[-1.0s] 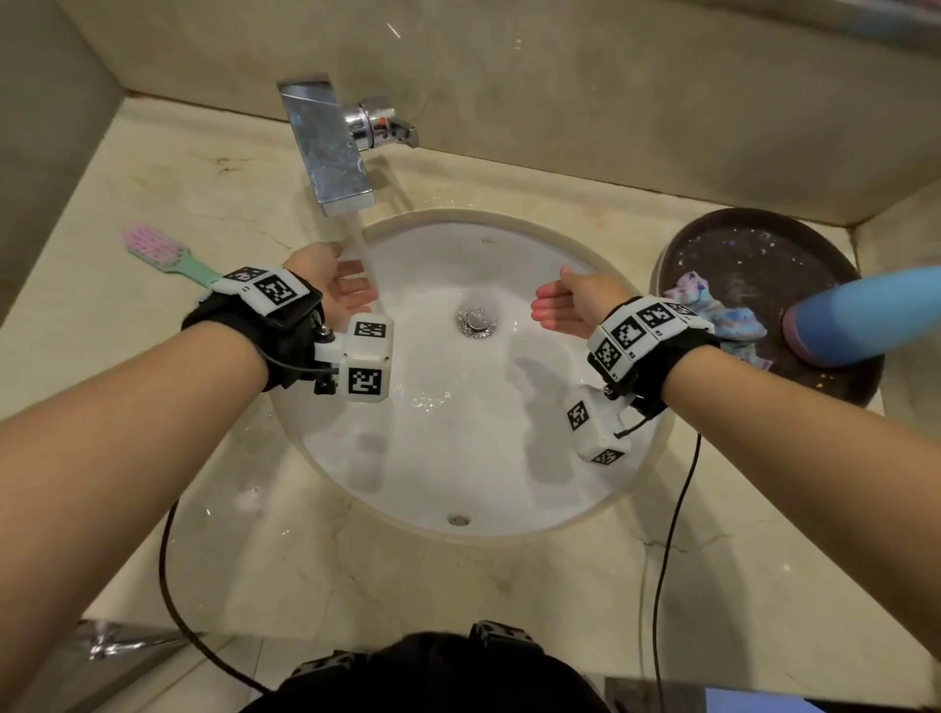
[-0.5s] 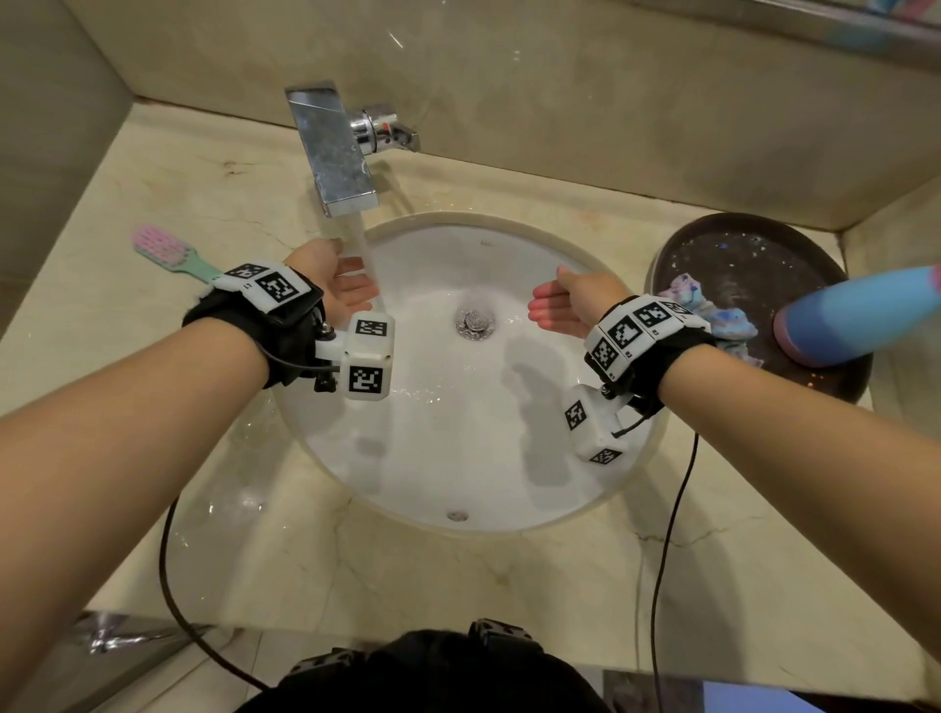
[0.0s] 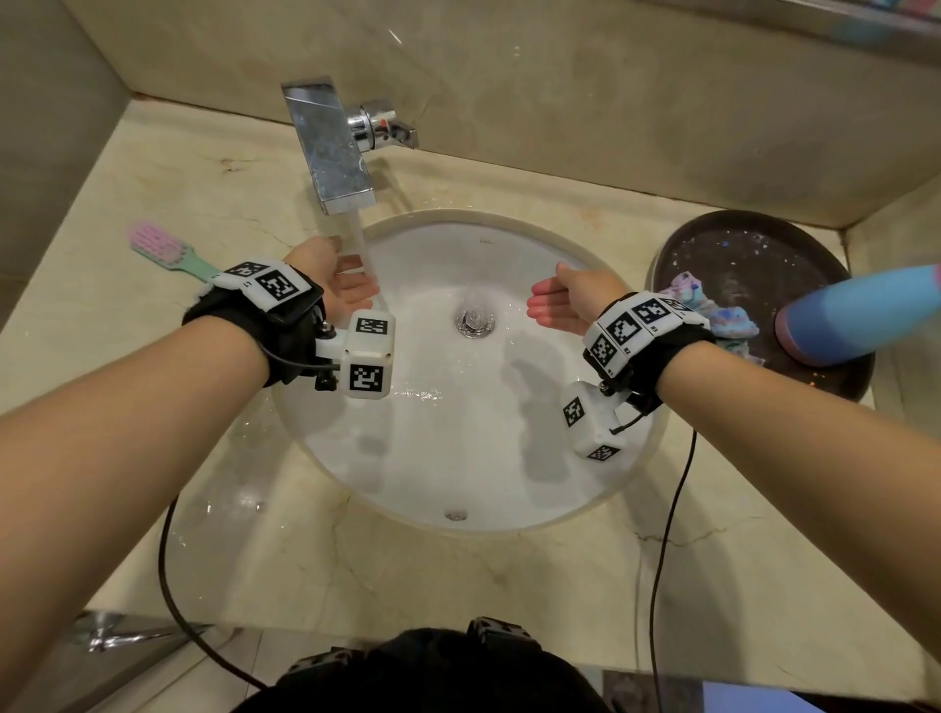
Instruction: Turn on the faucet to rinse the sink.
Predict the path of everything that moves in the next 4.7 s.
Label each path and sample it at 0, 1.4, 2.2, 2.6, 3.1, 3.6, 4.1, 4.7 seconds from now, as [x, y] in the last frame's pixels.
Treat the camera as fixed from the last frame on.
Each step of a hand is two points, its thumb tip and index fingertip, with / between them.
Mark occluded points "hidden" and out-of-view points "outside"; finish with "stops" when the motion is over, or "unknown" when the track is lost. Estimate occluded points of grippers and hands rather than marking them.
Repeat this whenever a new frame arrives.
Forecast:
left hand: [342, 243]/[372, 261] [342, 218]/[384, 252] [394, 219]/[423, 243] [355, 241]/[377, 259] [343, 242]/[367, 271] [371, 273]/[381, 273] [375, 255]/[401, 271] [368, 263]/[402, 275]

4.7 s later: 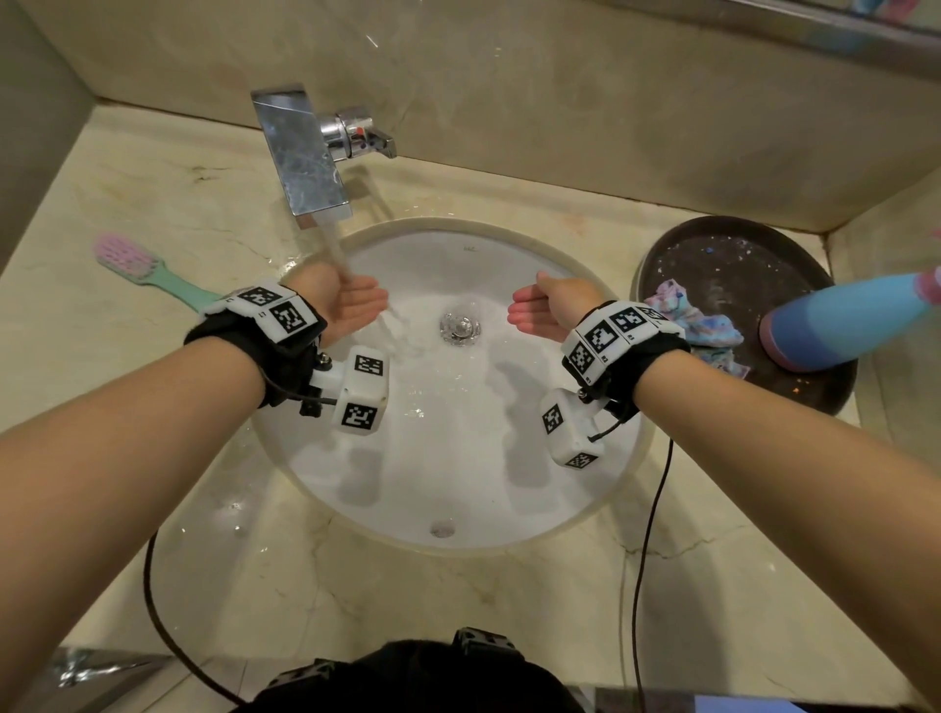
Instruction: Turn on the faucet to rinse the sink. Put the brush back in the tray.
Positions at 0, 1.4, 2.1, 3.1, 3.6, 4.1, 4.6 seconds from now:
green brush with pink bristles: [159, 275] [159, 275] [159, 275] [160, 279] [161, 281] [409, 273] [769, 317]
left hand: [348, 274]/[382, 287] [221, 276]/[248, 290] [119, 311]/[146, 322] outside/[3, 399] [3, 364]/[30, 368] [319, 269]/[328, 281] [581, 280]/[595, 299]
right hand: [538, 271]/[514, 298] [417, 187]/[390, 146] [370, 254]/[364, 245] [201, 308]/[225, 288] [210, 303]/[216, 302] [443, 305]/[456, 303] [756, 362]/[761, 368]

